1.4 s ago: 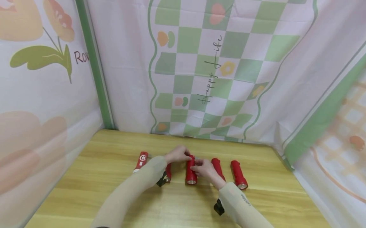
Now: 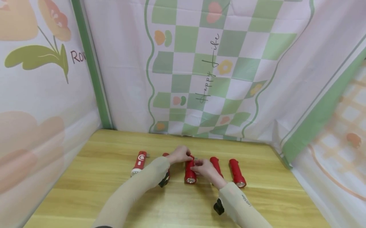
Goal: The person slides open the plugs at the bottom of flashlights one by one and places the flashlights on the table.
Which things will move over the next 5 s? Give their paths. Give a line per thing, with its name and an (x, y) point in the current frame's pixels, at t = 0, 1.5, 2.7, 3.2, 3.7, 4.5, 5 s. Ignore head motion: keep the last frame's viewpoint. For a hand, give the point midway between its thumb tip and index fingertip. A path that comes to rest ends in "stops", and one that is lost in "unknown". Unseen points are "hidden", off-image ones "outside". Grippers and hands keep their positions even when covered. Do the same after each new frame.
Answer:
left hand: (199, 160) (210, 151) (221, 161) (221, 163) stops
right hand: (200, 166) (217, 159) (226, 162) (226, 165) (225, 167) stops

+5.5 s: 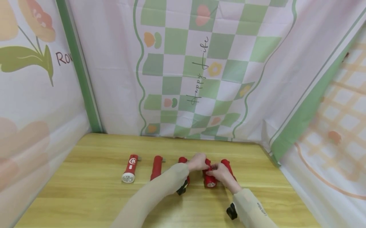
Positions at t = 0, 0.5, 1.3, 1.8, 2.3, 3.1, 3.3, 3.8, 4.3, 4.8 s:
red flashlight: (209, 173) (208, 171) (205, 168) (205, 168) (204, 168) (200, 169) (200, 170) stops
left hand: (215, 167) (214, 163) (210, 158) (208, 157) (206, 156) (200, 157) (199, 158) (198, 158) (197, 159) (194, 158)
right hand: (216, 170) (215, 169) (212, 165) (212, 165) (210, 164) (206, 165) (206, 165) (205, 166) stops

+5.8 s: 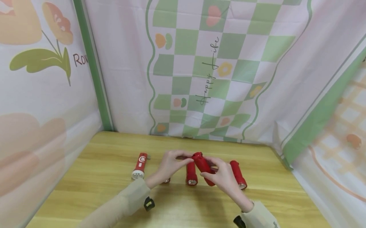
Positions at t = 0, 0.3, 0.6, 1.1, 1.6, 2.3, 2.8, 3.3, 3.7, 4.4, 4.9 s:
left hand: (201, 158) (201, 157) (201, 158) (201, 158) (201, 158) (200, 157) (201, 158) (201, 156) (203, 154) (207, 154) (209, 154)

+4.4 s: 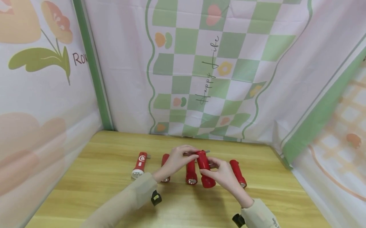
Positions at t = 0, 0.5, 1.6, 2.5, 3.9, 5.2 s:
red flashlight: (205, 169) (206, 169) (210, 167) (213, 167) (214, 167) (213, 170)
left hand: (206, 154) (209, 153) (213, 151) (218, 152) (221, 155) (220, 159)
right hand: (209, 164) (211, 164) (215, 161) (218, 162) (221, 162) (221, 166)

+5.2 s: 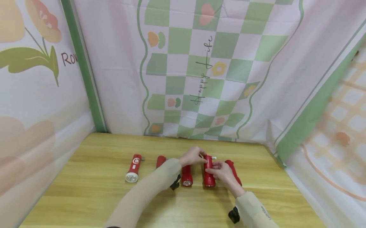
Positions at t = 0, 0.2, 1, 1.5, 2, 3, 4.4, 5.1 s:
left hand: (215, 160) (215, 160) (213, 161) (213, 162) (213, 163) (218, 165) (234, 161) (237, 163)
right hand: (217, 167) (217, 167) (216, 168) (216, 169) (216, 168) (220, 169) (238, 165) (245, 168)

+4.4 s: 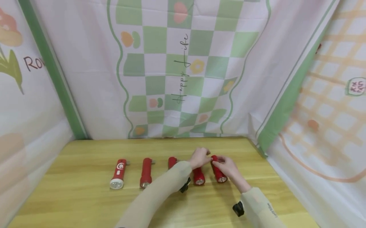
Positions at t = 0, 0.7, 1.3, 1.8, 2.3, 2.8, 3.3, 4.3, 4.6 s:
right hand: (222, 159) (229, 161) (229, 165) (228, 167) (226, 168) (226, 168) (225, 169) (224, 166) (222, 165)

